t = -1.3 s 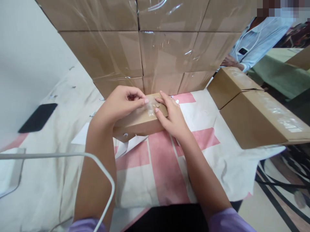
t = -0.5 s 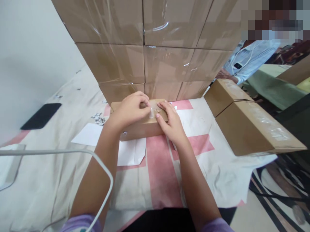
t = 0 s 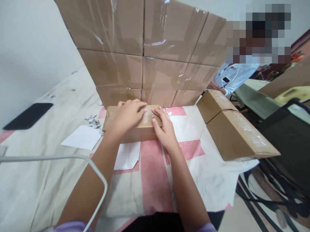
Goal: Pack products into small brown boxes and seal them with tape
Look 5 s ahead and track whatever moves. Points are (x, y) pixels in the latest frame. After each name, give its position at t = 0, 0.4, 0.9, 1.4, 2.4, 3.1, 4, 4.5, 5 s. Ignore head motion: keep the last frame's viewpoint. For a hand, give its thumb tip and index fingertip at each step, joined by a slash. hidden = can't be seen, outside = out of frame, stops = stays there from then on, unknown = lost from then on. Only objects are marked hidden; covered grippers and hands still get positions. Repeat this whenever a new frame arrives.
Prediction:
small taped brown box: (133, 124) (136, 122) (130, 122) (130, 121) (145, 115) (140, 117) stops
bunch of small paper labels: (93, 121) (93, 121) (93, 121) (93, 121) (93, 121) (98, 126) (103, 123) hidden hidden
left hand: (145, 108)/(148, 108) (136, 105)/(138, 106) (131, 104)/(132, 104) (113, 99)/(108, 109) (98, 119)/(89, 113) (101, 115)/(98, 116) (88, 92)/(88, 95) unknown
right hand: (153, 119)/(151, 110) (175, 111)/(173, 107) (171, 117)/(169, 111) (146, 138)/(152, 105) (154, 128)/(162, 107) (154, 127)/(162, 108) (156, 127)/(163, 107) stops

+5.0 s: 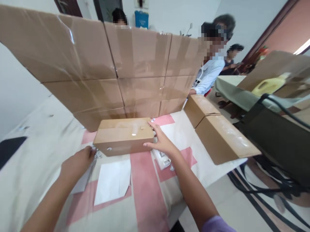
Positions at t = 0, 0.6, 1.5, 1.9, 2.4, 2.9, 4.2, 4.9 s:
white paper sheet: (113, 181) (113, 181) (113, 181) (113, 181) (113, 181) (113, 181) (113, 181) (171, 142)
bunch of small paper labels: hidden (97, 154) (102, 158) (101, 159) (76, 149) (97, 155) stops
small white paper label: hidden hidden hidden hidden (101, 160) (101, 163) (107, 159) (165, 126)
right hand: (144, 145)/(148, 121) (107, 165)/(106, 165) (98, 164)/(100, 169) (102, 164)/(104, 171) (103, 163)/(104, 169) (103, 165)/(105, 170) (107, 159)/(114, 164) (168, 127)/(169, 131)

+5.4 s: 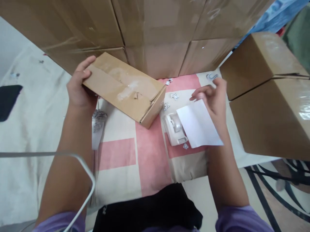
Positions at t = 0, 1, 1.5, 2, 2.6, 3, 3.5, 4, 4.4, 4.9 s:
small taped brown box: (125, 89) (132, 96) (274, 141) outside (275, 118) (284, 125) (284, 120) (275, 95) (265, 78) (252, 78)
white paper sheet: (200, 124) hidden hidden (200, 116) stops
left hand: (89, 73)/(94, 60) (95, 78)/(102, 63) (86, 84)/(108, 84) (134, 106)/(136, 107) (135, 105)/(137, 108) (136, 106)/(137, 108) (136, 107)/(137, 108) (137, 105)/(138, 107) (138, 105)/(139, 106) outside/(8, 64)
right hand: (197, 95)/(207, 78) (139, 133)/(151, 78) unknown

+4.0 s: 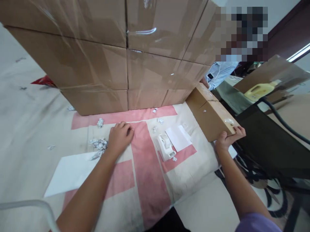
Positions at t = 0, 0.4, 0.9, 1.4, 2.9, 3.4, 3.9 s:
small taped brown box: (216, 120) (209, 110) (203, 110) stops
open brown box with flaps: (51, 75) (51, 75) (51, 75) (79, 65) (64, 66) (63, 65) (61, 65)
red snack packet: (45, 82) (45, 82) (45, 82) (45, 82) (45, 82) (34, 73) (21, 63)
left hand: (132, 130)/(132, 132) (134, 130)/(134, 131) (35, 99)/(43, 104) (49, 111)/(57, 114) (13, 82)/(20, 83) (8, 80)/(26, 81) outside/(23, 80)
right hand: (225, 132)/(231, 128) (210, 121)/(221, 114) (167, 109)/(168, 99) (35, 61)/(33, 36) (23, 70)/(28, 71) unknown

